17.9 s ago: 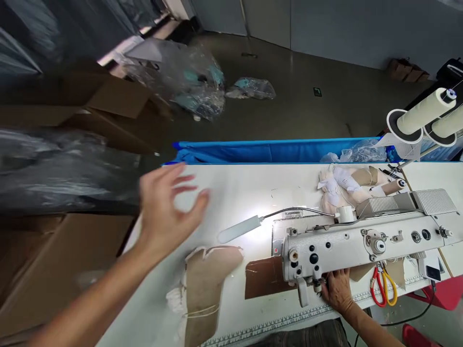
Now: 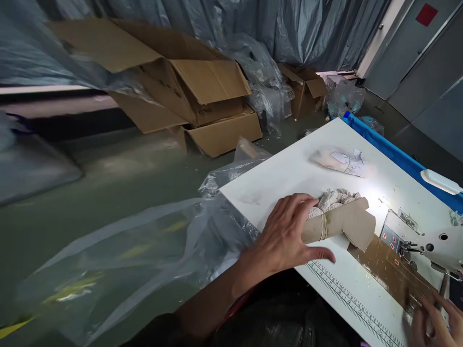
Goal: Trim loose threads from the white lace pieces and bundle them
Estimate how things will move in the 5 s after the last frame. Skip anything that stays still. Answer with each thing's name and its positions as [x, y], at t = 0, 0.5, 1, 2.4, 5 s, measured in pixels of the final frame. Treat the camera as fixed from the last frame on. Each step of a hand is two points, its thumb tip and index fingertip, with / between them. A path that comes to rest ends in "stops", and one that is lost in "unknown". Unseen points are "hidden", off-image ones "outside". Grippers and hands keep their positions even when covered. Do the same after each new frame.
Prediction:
white lace pieces: [331, 201] [343, 229] [358, 247] [365, 225] [360, 237]
brown paper pattern wrapper: [340, 222] [347, 250] [390, 233] [366, 246] hidden
thin tie string: [324, 226] [330, 240] [355, 249] [343, 279] [313, 210]
left hand: [335, 257]/[319, 209] [322, 248]/[336, 236] [346, 266]/[348, 267] [354, 305]/[341, 314] [330, 226]/[326, 216]
right hand: [417, 300]/[416, 294] [346, 253]/[336, 238] [373, 249]/[367, 246] [379, 223]/[378, 218] unknown

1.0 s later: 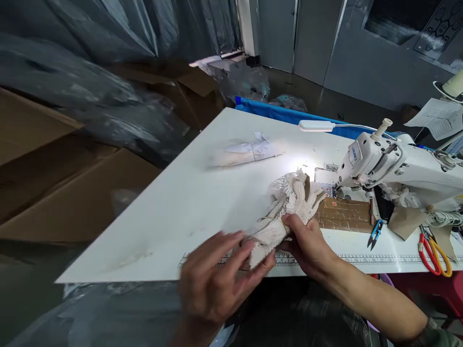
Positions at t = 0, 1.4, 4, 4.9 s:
white lace pieces: [284, 218] [295, 194] [280, 209] [279, 212]
brown paper pattern wrapper: [307, 189] [311, 208] hidden [323, 181]
thin tie string: [279, 222] [288, 251] [220, 217] hidden
left hand: [267, 243]/[255, 246] [295, 264]/[289, 280] [233, 222]/[234, 214] [269, 210]/[251, 224]
right hand: [277, 215]/[283, 214] [296, 186]/[297, 182] unknown

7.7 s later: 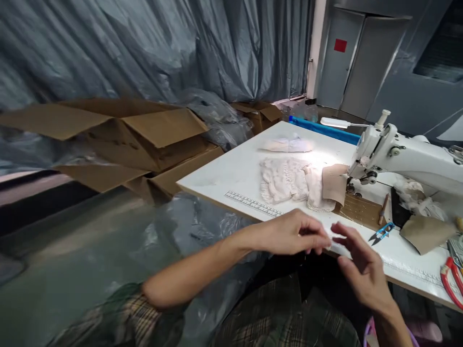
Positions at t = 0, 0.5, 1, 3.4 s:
left hand: [326, 246]/[327, 254] [375, 217]/[363, 229] [352, 212]/[350, 213] unknown
right hand: [334, 257]/[333, 227] [350, 231]/[358, 203] [365, 222]/[365, 219] [452, 217]/[461, 217]

